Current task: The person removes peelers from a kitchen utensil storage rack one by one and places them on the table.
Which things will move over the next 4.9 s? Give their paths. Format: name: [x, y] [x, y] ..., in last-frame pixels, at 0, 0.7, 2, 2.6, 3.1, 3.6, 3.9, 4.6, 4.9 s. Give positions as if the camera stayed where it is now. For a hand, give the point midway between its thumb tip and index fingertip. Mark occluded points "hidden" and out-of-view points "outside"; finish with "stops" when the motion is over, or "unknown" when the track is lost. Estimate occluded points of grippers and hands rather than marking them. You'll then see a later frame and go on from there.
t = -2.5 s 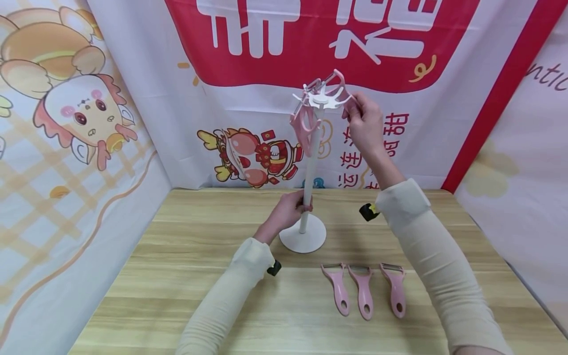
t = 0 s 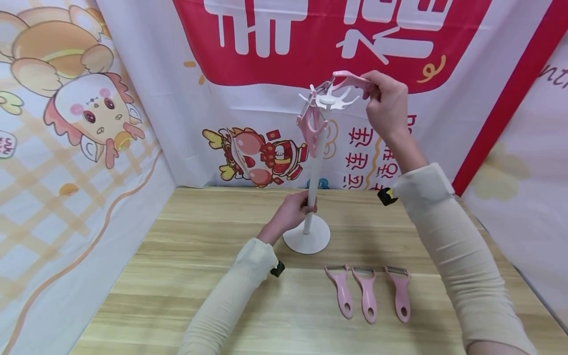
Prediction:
pink peeler: [355, 82] [363, 72] [417, 129] [436, 186] [439, 232] [434, 273] [435, 287] [437, 293] [440, 295]
right hand: [355, 81] [364, 73] [400, 140] [421, 190] [431, 233] [433, 267] [434, 279] [436, 282] [435, 272]

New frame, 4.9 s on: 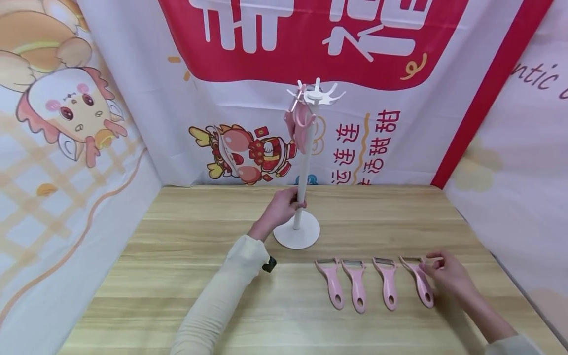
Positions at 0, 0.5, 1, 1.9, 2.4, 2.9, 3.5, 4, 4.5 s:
left hand: [301, 201] [301, 202] [301, 202] [288, 207] [295, 185] [298, 139] [305, 142] stops
right hand: [418, 259] [386, 235] [348, 212] [292, 193] stops

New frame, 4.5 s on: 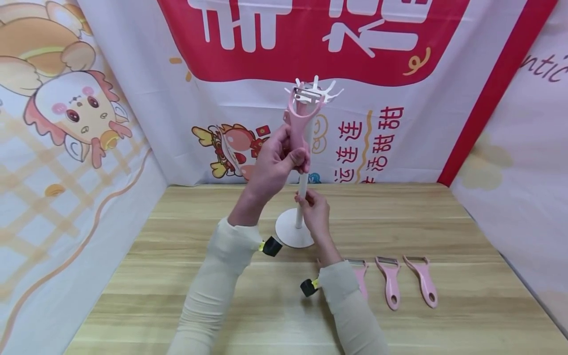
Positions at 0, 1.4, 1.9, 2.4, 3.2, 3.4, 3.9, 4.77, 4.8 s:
pink peeler: [299, 123] [264, 202] [255, 230] [253, 252] [247, 272] [245, 271] [240, 267] stops
left hand: [302, 144] [265, 217] [252, 243] [248, 264] [243, 277] [240, 276] [234, 273] [263, 176] [265, 171]

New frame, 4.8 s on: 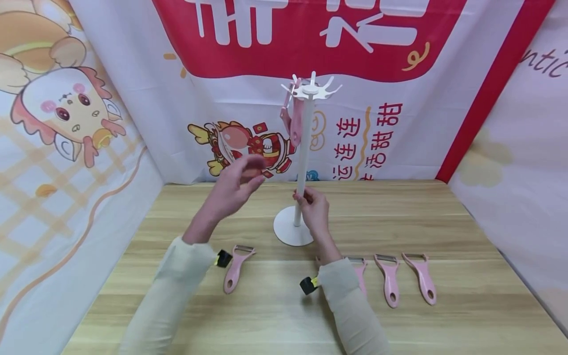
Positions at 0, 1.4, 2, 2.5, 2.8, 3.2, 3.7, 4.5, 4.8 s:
pink peeler: [286, 116] [281, 112] [266, 116] [254, 139] [248, 151] [237, 176] [224, 211] [220, 243] [216, 253]
left hand: [261, 170] [281, 111] [265, 116] [254, 140] [248, 154] [237, 182] [223, 215] [215, 247] [211, 256]

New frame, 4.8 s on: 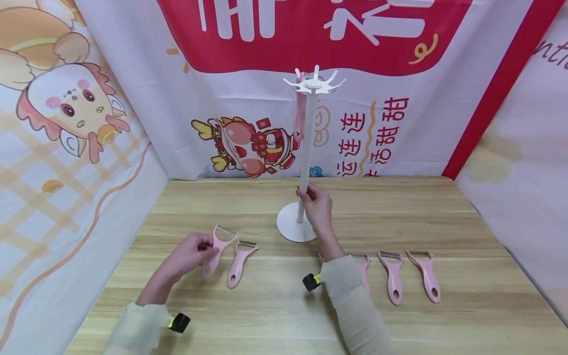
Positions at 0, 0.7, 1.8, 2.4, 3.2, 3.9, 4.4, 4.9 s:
pink peeler: [217, 250] [215, 262] stops
pink peeler: [301, 109] [301, 109] [301, 109] [301, 109] [300, 110] [298, 106] [283, 93] [277, 104]
left hand: [214, 252] [213, 260] [215, 242] [268, 176] [300, 126] [296, 121] [286, 106] [277, 115]

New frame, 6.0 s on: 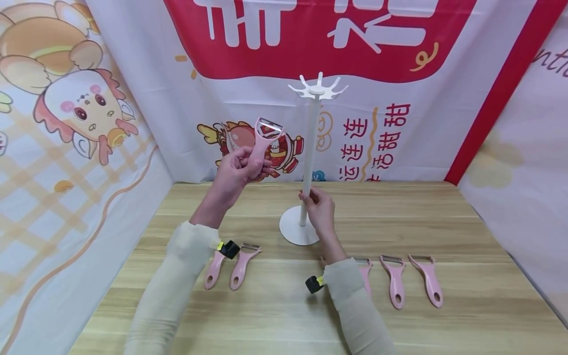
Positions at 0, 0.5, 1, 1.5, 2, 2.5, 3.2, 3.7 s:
pink peeler: [261, 146] [253, 167] [239, 188] [228, 208] [213, 226] [199, 241] [194, 256] [195, 257]
left hand: [259, 155] [254, 175] [240, 195] [228, 215] [212, 230] [197, 246] [190, 258] [191, 264]

